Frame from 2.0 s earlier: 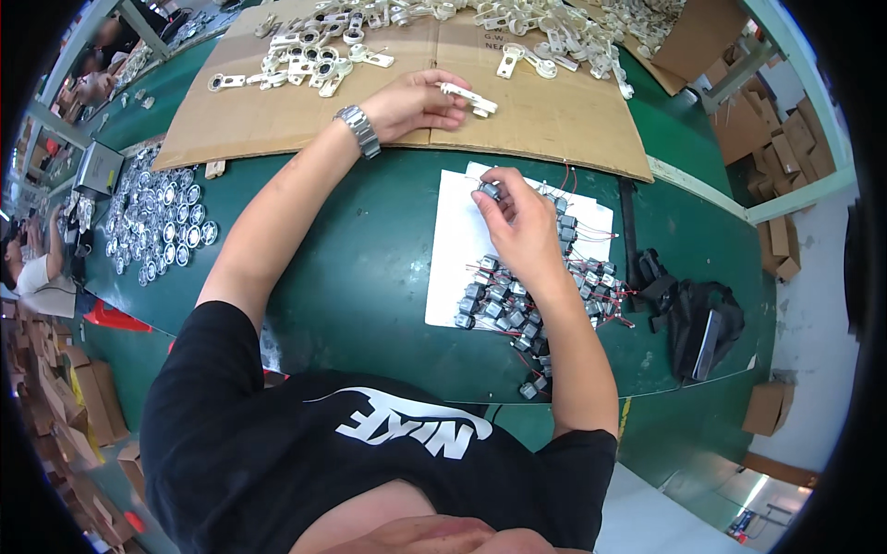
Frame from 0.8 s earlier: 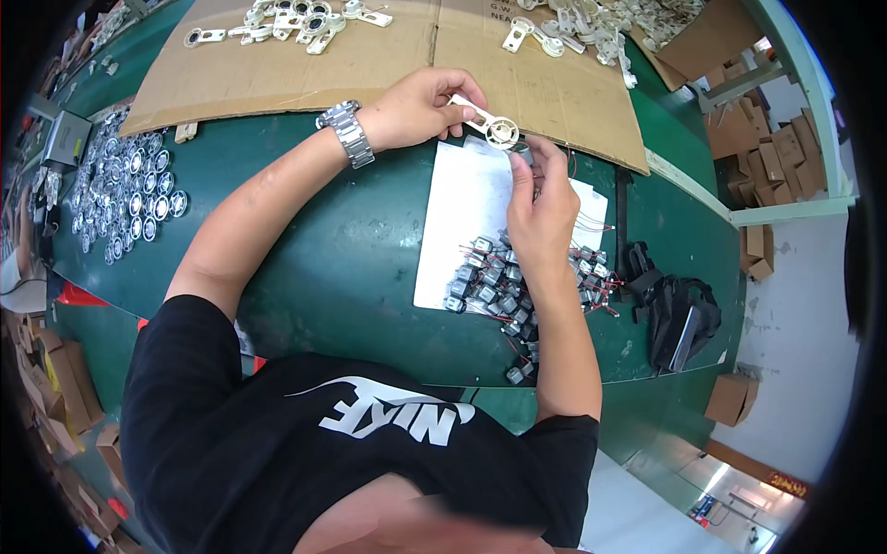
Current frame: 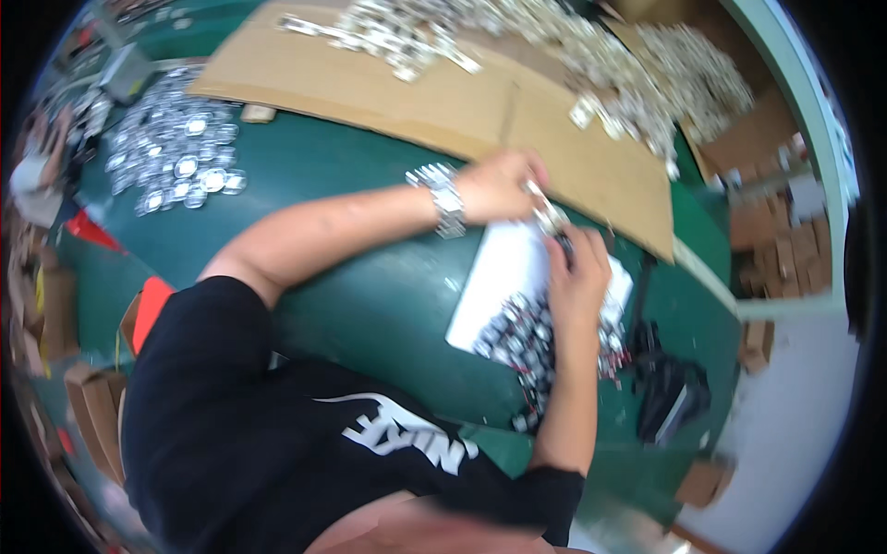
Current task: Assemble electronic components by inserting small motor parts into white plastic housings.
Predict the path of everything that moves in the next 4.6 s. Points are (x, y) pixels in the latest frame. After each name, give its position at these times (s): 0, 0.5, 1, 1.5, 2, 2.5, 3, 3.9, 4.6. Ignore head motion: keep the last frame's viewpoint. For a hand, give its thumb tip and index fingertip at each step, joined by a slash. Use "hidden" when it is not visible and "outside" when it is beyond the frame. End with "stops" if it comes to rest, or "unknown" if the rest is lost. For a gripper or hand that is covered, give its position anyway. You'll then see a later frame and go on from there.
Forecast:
white plastic housing: (545, 209) (549, 222) (548, 228) (546, 223) (549, 218) (549, 212) (547, 210) (552, 232) (554, 209)
left hand: (536, 203)/(537, 186) (543, 214)/(542, 197) (543, 216)/(541, 203) (540, 213)/(540, 197) (547, 213)/(542, 199) (544, 201)/(542, 190) (544, 195)/(543, 187) (547, 224)/(548, 215) (555, 190)/(552, 177)
right hand: (553, 243)/(565, 229) (556, 248)/(570, 233) (565, 245)/(573, 225) (559, 248)/(567, 226) (568, 242)/(572, 224) (560, 241)/(570, 224) (556, 238)/(567, 225) (561, 235)/(561, 223) (552, 228)/(556, 209)

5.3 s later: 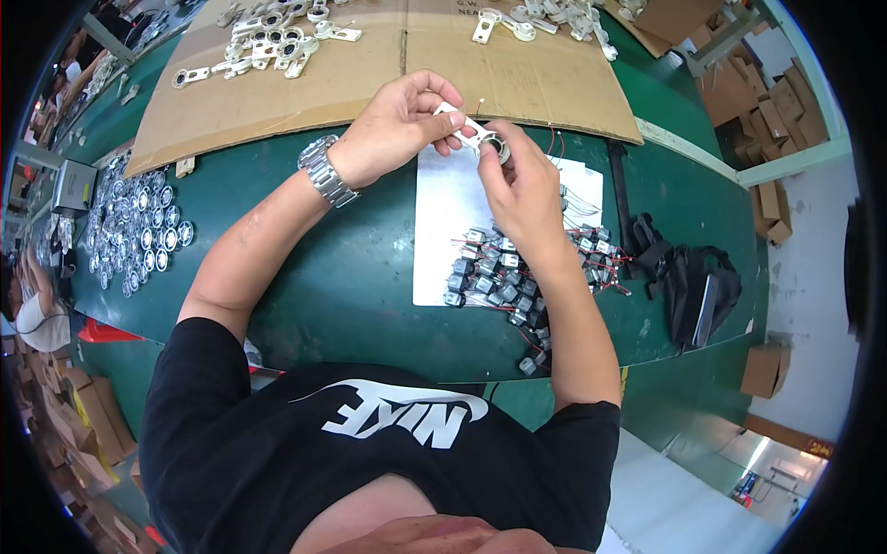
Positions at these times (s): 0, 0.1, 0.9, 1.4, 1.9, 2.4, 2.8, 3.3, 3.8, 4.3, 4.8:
white plastic housing: (474, 134) (475, 132) (471, 125) (472, 130) (469, 129) (483, 136) (368, 42) (343, 29) (461, 111) (433, 90) (381, 52)
small motor with wires: (492, 147) (493, 145) (492, 140) (491, 144) (489, 141) (504, 147) (388, 48) (362, 32) (475, 120) (451, 99) hidden
left hand: (460, 116)/(458, 106) (461, 117)/(460, 107) (458, 109)/(457, 97) (462, 111)/(460, 98) (461, 112)/(459, 100) (471, 127)/(468, 115) (354, 30)/(357, 24) (310, 14)/(328, 14) (433, 85)/(456, 71) (414, 76)/(417, 69) (411, 16)/(409, 4)
right hand: (482, 152)/(494, 127) (486, 146)/(491, 129) (484, 148)/(485, 122) (494, 138)/(485, 127) (492, 133)/(484, 128) (490, 139)/(485, 129) (509, 124)/(491, 119) (533, 120)/(515, 117) (495, 135)/(494, 114) (496, 138)/(496, 117) (524, 168)/(530, 160)

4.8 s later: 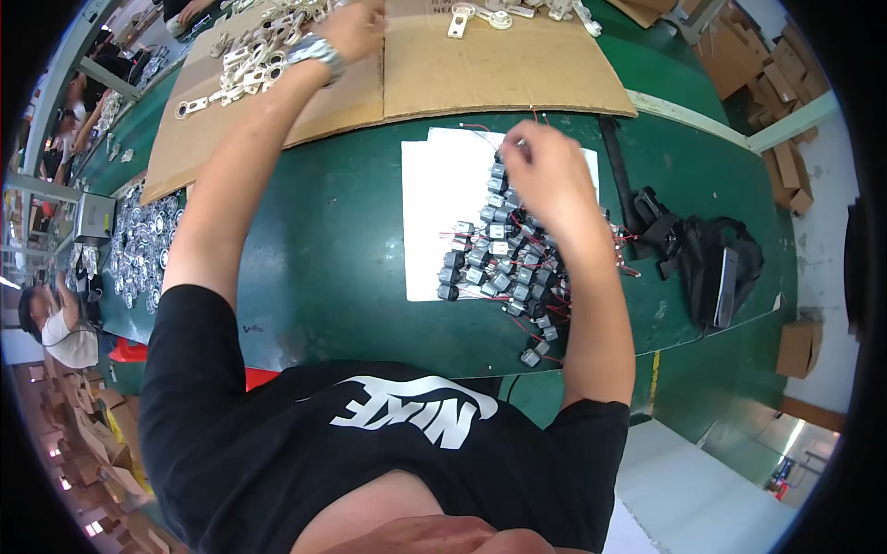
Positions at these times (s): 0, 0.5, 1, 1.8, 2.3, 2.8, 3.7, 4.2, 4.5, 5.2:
white plastic housing: (348, 62) (310, 44) (310, 44) hidden hidden hidden hidden hidden hidden hidden
white plastic housing: (460, 19) (465, 15) (401, 68) (414, 122) (421, 124) (444, 147) (447, 148) (457, 157) (459, 153) (456, 144)
small motor with wires: (523, 147) (512, 138) (500, 128) (487, 135) (466, 147) (478, 140) (466, 151) (467, 158) (466, 155) (461, 146)
left hand: (381, 22)/(379, 11) (462, 28)/(443, 20) (415, 73)/(415, 91) (421, 134)/(426, 113) (424, 136)/(426, 114) (434, 157)/(436, 132) (430, 161)/(436, 137) (428, 162)/(446, 134) (429, 163)/(443, 134) (426, 157)/(436, 130)
right hand: (506, 152)/(513, 143) (487, 161)/(497, 146) (483, 138)/(503, 139) (474, 137)/(484, 118) (450, 157)/(456, 139) (465, 145)/(473, 137) (471, 160)/(472, 140) (463, 161)/(457, 139) (464, 156)/(461, 142) (457, 158)/(459, 137)

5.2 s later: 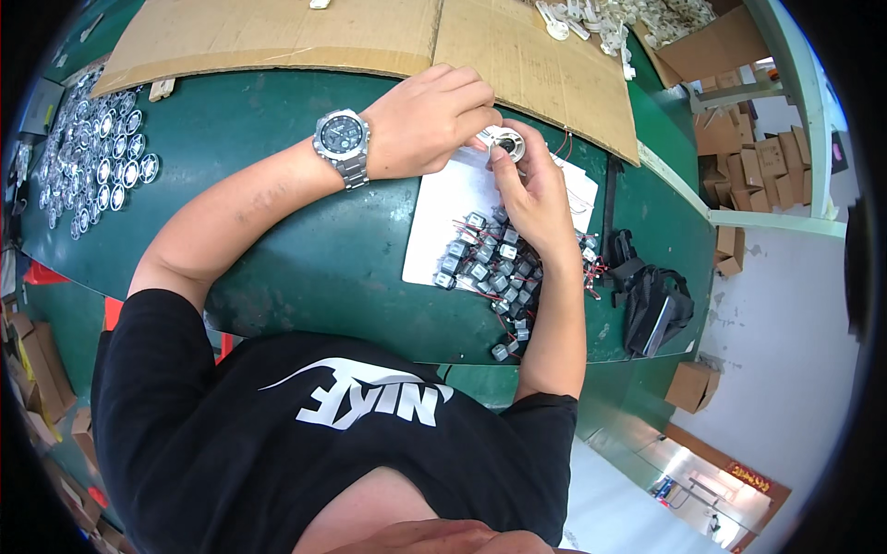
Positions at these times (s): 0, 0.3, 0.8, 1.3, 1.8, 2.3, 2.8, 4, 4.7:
white plastic housing: (498, 140) (494, 143) (493, 143) outside outside outside outside hidden hidden
small motor with wires: (506, 145) (503, 149) (502, 149) (454, 5) hidden hidden hidden hidden hidden
white plastic housing: (553, 22) (553, 22) (553, 22) (553, 22) (553, 22) (539, 15) (528, 18) (437, 132) (422, 103)
small motor with wires: hidden hidden hidden hidden hidden hidden (510, 151) (510, 176) (533, 168)
left hand: (470, 142)/(495, 122) (470, 146)/(494, 124) (469, 145)/(497, 122) (424, 7)/outside outside (518, 3)/(532, 1) (521, 18)/(497, 19) (412, 137)/(428, 118) (395, 83)/(402, 95)
right hand: (493, 153)/(500, 132) (494, 154)/(508, 129) (494, 152)/(490, 128) (503, 138)/(517, 112) (492, 137)/(493, 150) (488, 134)/(486, 149) (494, 139)/(494, 145) (500, 186)/(515, 165) (525, 176)/(529, 156)

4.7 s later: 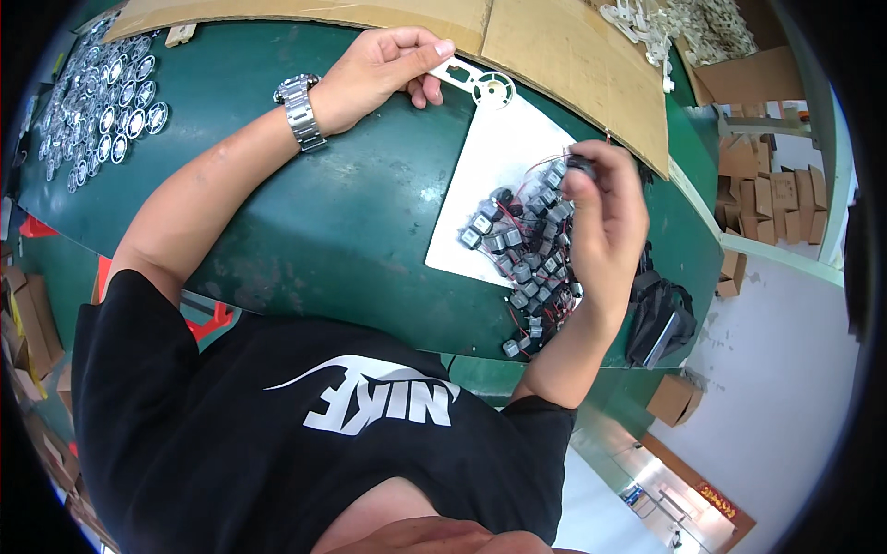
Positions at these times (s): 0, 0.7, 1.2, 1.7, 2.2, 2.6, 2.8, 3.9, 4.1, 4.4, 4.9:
white plastic housing: (471, 80) (472, 86) (472, 87) (473, 89) (477, 99) (477, 103) (477, 97) (485, 129) (481, 127) (480, 132) (486, 138)
small motor with wires: (579, 168) (592, 167) (599, 151) (603, 155) (568, 153) (535, 152) (524, 158) (515, 138) (511, 143) stops
left hand: (445, 54)/(448, 68) (450, 60)/(455, 74) (450, 60)/(453, 75) (448, 59)/(453, 75) (456, 70)/(455, 88) (458, 76)/(457, 93) (454, 68)/(454, 87) (471, 113)/(467, 123) (473, 113)/(468, 122) (472, 120)/(468, 125) (473, 122)/(471, 129)
right hand: (571, 174)/(577, 155) (588, 170)/(592, 158) (608, 155)/(599, 144) (605, 160)/(603, 146) (559, 161)/(577, 140) (527, 160)/(540, 140) (517, 163)/(528, 149) (518, 158)/(532, 132) (511, 162)/(522, 133) (512, 164)/(518, 137) (508, 160)/(520, 142)

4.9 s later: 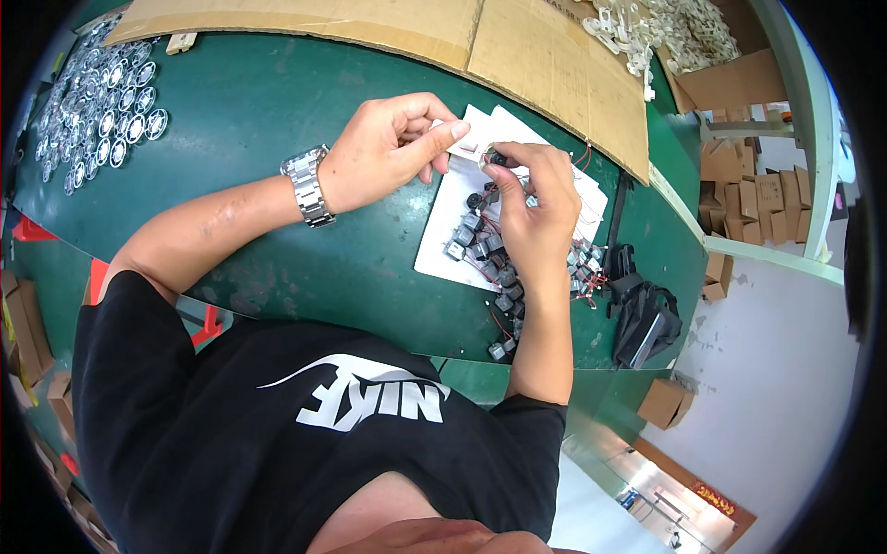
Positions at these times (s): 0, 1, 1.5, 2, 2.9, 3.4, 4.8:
white plastic housing: (471, 150) (477, 164) (486, 157) (507, 162) (454, 7) outside outside
small motor with wires: (495, 158) (499, 174) (507, 166) (528, 170) hidden hidden hidden
small motor with wires: hidden hidden hidden hidden (492, 199) (516, 216) hidden
left hand: (459, 134)/(456, 141) (459, 163)/(459, 158) (462, 148)/(462, 148) (479, 165)/(477, 154) outside (572, 51)/(568, 31) (559, 58)/(565, 45)
right hand: (492, 170)/(503, 152) (486, 173)/(481, 148) (490, 174)/(498, 147) (518, 173)/(515, 153) (477, 211)/(484, 180) (506, 222)/(487, 206) (497, 182)/(482, 183)

